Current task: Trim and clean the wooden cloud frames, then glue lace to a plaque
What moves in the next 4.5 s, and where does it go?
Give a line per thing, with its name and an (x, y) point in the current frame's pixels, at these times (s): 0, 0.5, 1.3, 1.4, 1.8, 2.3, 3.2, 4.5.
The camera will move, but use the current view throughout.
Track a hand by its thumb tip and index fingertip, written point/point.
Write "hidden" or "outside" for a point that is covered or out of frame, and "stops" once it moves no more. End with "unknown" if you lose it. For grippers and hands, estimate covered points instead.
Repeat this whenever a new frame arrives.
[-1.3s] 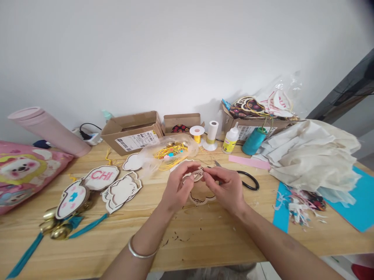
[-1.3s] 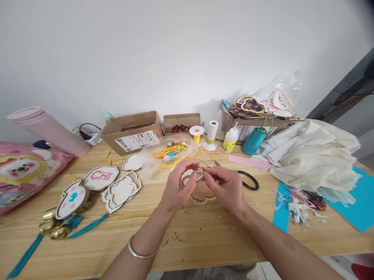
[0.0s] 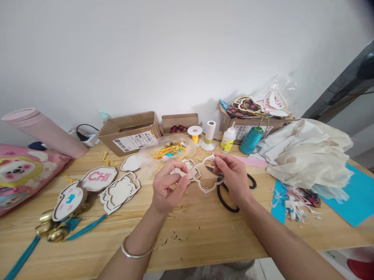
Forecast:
hollow wooden cloud frame: (207, 173) (204, 184) (197, 188) (197, 188) (202, 183) (199, 184) (201, 181) (195, 175)
left hand: (185, 176)/(186, 188) (198, 170)/(201, 177) (189, 178)/(185, 188) (189, 178)/(185, 188) (194, 175)/(194, 184) (190, 173)/(187, 181) (196, 172)/(199, 171) (193, 171)/(192, 182)
right hand: (215, 157)/(212, 156) (204, 169)/(199, 166) (198, 180)/(191, 178) (198, 180)/(191, 178) (202, 173)/(197, 170) (199, 172)/(194, 170) (202, 166)/(198, 164) (198, 173)/(192, 172)

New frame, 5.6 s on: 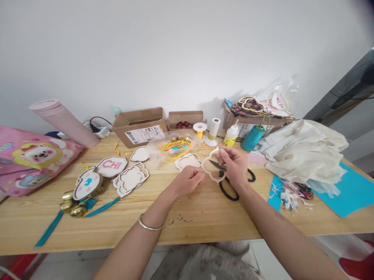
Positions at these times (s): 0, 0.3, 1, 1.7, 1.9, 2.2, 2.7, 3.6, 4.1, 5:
hollow wooden cloud frame: (214, 165) (214, 164) (210, 168) (207, 174) (205, 175) (203, 174) (204, 174) (204, 163) (201, 165) (213, 160)
left hand: (202, 177)/(197, 187) (200, 185)/(209, 187) (204, 166)/(203, 160) (202, 163)/(199, 171) (200, 165)/(195, 171) (198, 166)/(195, 172) (199, 165)/(197, 172) (202, 159)/(203, 165) (197, 162)/(197, 169) (201, 170)/(199, 177)
right hand: (219, 149)/(218, 148) (220, 149)/(218, 148) (211, 156)/(207, 157) (206, 162)/(202, 165) (205, 162)/(200, 166) (204, 163)/(199, 167) (203, 163)/(199, 167) (207, 161)/(201, 158) (204, 163)/(198, 163) (218, 150)/(215, 150)

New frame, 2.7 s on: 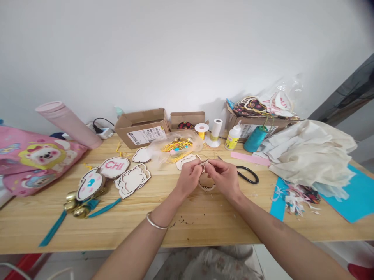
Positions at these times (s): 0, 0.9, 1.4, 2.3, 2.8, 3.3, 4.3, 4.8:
hollow wooden cloud frame: (207, 176) (206, 165) (203, 167) (215, 162) (215, 164) (211, 172) (208, 171) (205, 174)
left hand: (201, 166)/(199, 174) (204, 161)/(205, 167) (199, 164)/(200, 170) (203, 172)/(201, 179) (212, 186)/(201, 192) (205, 161)/(206, 173) (204, 165)/(206, 171) (198, 168)/(196, 177)
right hand: (206, 164)/(201, 168) (210, 162)/(203, 159) (207, 164)/(200, 164) (220, 151)/(218, 151) (220, 153)/(217, 154) (210, 161)/(207, 159) (209, 164)/(204, 163) (205, 168)/(201, 171)

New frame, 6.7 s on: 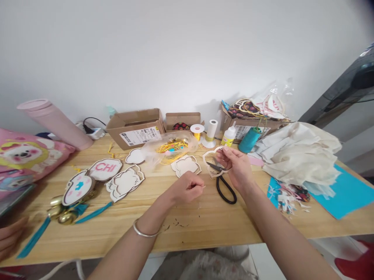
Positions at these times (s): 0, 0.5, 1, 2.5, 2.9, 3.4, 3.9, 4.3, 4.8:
hollow wooden cloud frame: (216, 161) (219, 160) (216, 159) (205, 171) (204, 173) (197, 180) stops
left hand: (200, 190)/(190, 190) (202, 198)/(193, 201) (210, 175)/(213, 167) (197, 161)/(202, 159) (200, 162)/(204, 170) (191, 162)/(191, 174) stops
right hand: (223, 147)/(220, 148) (225, 147)/(223, 147) (221, 150)/(220, 148) (208, 160)/(206, 155) (200, 162)/(197, 162) (194, 165)/(194, 167) (195, 161)/(193, 166) (195, 166)/(193, 168) (194, 163)/(191, 168)

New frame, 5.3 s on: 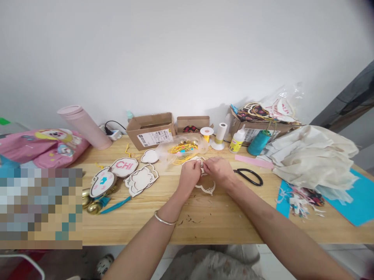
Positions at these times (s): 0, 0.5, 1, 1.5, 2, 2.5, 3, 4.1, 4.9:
right hand: (205, 164)/(205, 168) (204, 163)/(202, 165) (212, 154)/(209, 157) (263, 177)/(270, 182) (203, 163)/(203, 169) (204, 164)/(202, 167) (204, 163)/(205, 169) (208, 162)/(212, 169) (209, 163)/(212, 169)

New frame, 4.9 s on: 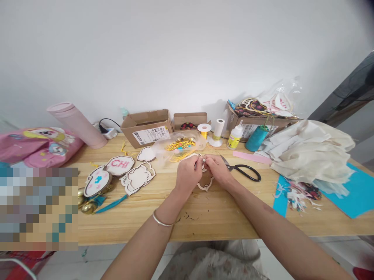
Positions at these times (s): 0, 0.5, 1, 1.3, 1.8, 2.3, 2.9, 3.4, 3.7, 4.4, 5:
hollow wooden cloud frame: (205, 175) (206, 177) (199, 170) (201, 171) (203, 170) (203, 172) (199, 172) (199, 169) (203, 168) (201, 169) (197, 165)
left hand: (201, 158)/(202, 167) (201, 159)/(201, 169) (195, 154)/(196, 163) (198, 155)/(198, 165) (199, 155)/(200, 167) (198, 153)/(199, 166) (194, 151)/(196, 163) (191, 151)/(193, 165) (196, 153)/(198, 163) (202, 156)/(198, 167) (195, 149)/(197, 158)
right hand: (206, 159)/(209, 165) (204, 161)/(207, 169) (203, 157)/(198, 156) (203, 157)/(200, 160) (205, 158)/(204, 162) (206, 157)/(202, 160) (208, 159)/(205, 162) (243, 152)/(239, 157) (247, 175)/(257, 178) (207, 161)/(206, 164) (256, 175)/(254, 180)

